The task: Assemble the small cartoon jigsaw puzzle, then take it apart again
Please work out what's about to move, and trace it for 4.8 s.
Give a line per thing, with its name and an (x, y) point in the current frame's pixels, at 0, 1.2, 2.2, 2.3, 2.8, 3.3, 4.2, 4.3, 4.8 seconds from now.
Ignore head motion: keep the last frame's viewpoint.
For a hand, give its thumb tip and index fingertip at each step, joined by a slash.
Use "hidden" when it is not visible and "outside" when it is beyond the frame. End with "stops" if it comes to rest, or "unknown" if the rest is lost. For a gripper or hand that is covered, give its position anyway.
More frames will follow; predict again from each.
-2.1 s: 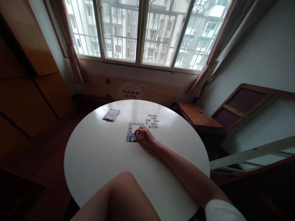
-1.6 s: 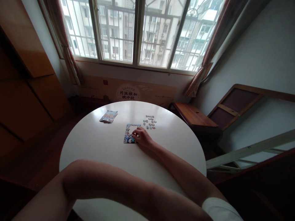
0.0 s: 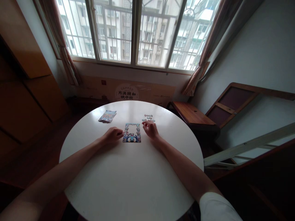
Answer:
small multicolored jigsaw piece: hidden (146, 127) (145, 127) (145, 127) (144, 128) (142, 129) (138, 128) stops
right hand: (144, 126)/(142, 125) (145, 127)/(145, 126) (143, 128)/(144, 128) (143, 128)/(144, 128) (143, 128)/(144, 128) (142, 129)/(143, 129) (137, 129)/(136, 130) stops

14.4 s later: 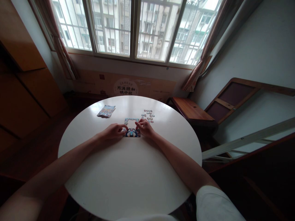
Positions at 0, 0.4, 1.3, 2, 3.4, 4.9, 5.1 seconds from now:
right hand: (135, 123)/(136, 129) (134, 123)/(136, 130) (138, 119)/(139, 127) (139, 120)/(139, 128) (138, 121)/(140, 128) (156, 117)/(154, 116) (156, 118)/(155, 118)

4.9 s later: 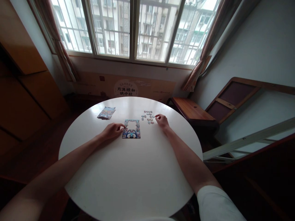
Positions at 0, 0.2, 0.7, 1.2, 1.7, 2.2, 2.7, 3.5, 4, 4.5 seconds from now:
small multicolored jigsaw piece: (152, 123) (152, 123) (152, 122) (152, 122) (152, 122) (152, 123) (148, 120) (128, 126) stops
right hand: (156, 118)/(154, 117) (156, 119)/(155, 118) (152, 122)/(153, 121) (154, 122)/(153, 121) (152, 123)/(153, 122) (151, 124)/(153, 123) (147, 122)/(148, 120) (130, 126)/(128, 126) stops

